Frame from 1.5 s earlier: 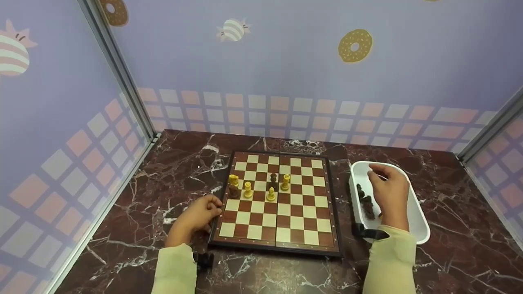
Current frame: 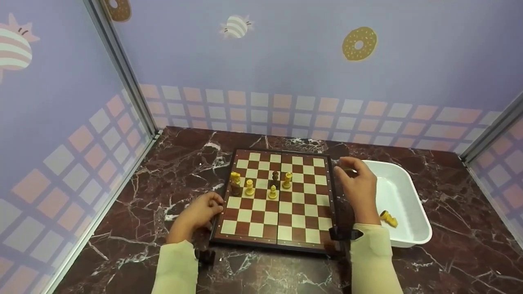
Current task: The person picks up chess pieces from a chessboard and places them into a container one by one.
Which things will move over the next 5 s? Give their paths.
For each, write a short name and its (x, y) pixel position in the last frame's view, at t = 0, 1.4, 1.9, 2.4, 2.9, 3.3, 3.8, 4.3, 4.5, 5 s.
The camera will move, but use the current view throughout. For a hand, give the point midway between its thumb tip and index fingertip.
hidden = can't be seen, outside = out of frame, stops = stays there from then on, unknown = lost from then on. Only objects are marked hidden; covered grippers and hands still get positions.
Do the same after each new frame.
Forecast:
tall yellow chess piece: (288, 180) (288, 180) (288, 180) (288, 180) (288, 183) (289, 184) (293, 177) (301, 174) (304, 174) (311, 172)
right hand: (335, 160) (296, 167) (288, 171) (283, 174) (286, 175) (287, 175) (293, 171) (298, 167) (301, 165) (308, 163)

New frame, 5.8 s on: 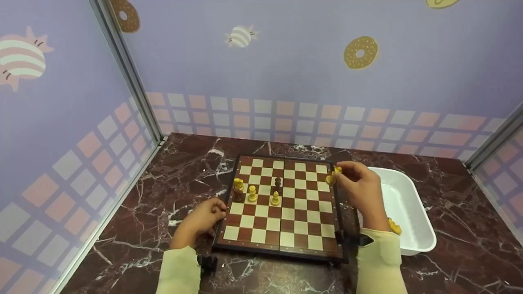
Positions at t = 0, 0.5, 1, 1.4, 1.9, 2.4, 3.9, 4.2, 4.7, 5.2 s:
tall yellow chess piece: (333, 176) (347, 174) (358, 174) (366, 176) (369, 181) (363, 188) stops
right hand: (332, 166) (346, 165) (357, 164) (365, 166) (367, 171) (363, 169) (317, 169) (308, 171) (293, 177) (277, 183)

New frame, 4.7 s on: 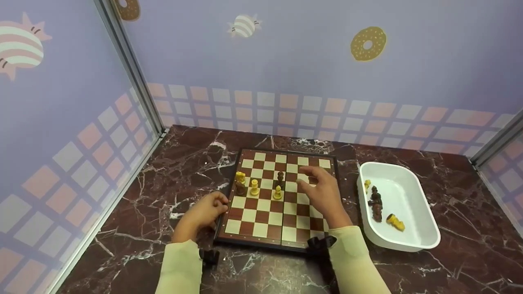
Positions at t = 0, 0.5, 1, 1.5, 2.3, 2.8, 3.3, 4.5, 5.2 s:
yellow chess bishop: (278, 193) (278, 193) (278, 193) (276, 194) (283, 191) (291, 185) (298, 180) (330, 172) (350, 170)
right hand: (296, 172) (279, 178) (274, 182) (273, 188) (280, 182) (287, 178) (295, 173) (330, 163) (351, 161)

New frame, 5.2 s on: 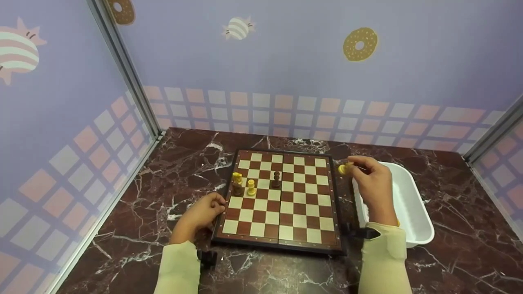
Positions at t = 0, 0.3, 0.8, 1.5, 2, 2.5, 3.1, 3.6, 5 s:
yellow chess bishop: (344, 168) (350, 168) (355, 167) (365, 170) (370, 181) (368, 186) (364, 193) stops
right hand: (345, 159) (352, 158) (357, 158) (366, 162) (372, 169) (372, 172) (361, 166) (347, 160) (290, 160)

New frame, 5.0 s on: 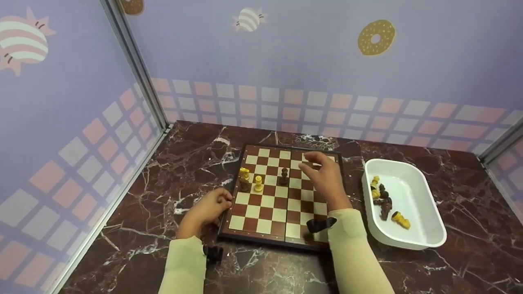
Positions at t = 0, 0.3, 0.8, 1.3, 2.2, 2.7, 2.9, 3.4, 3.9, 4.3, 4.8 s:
dark brown chess piece: (284, 176) (284, 176) (285, 177) (290, 180) (314, 183) (332, 181) (339, 181) (359, 180) (371, 181) (380, 186) (388, 193)
right hand: (299, 157) (284, 161) (280, 167) (287, 170) (316, 172) (337, 170) (344, 170) (361, 168) (375, 169) (382, 171) (384, 174)

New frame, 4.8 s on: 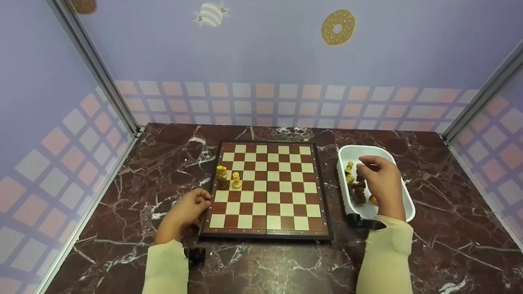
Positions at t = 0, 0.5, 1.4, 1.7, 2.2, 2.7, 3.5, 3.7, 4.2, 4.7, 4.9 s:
yellow chess rook: (236, 180) (236, 180) (236, 180) (236, 180) (236, 180) (236, 180) (235, 181) (235, 181) (238, 175) (246, 174) (249, 176)
right hand: (355, 159) (346, 156) (318, 150) (299, 149) (271, 155) (243, 166) (230, 172) (231, 170) (233, 166) (240, 165) (244, 166)

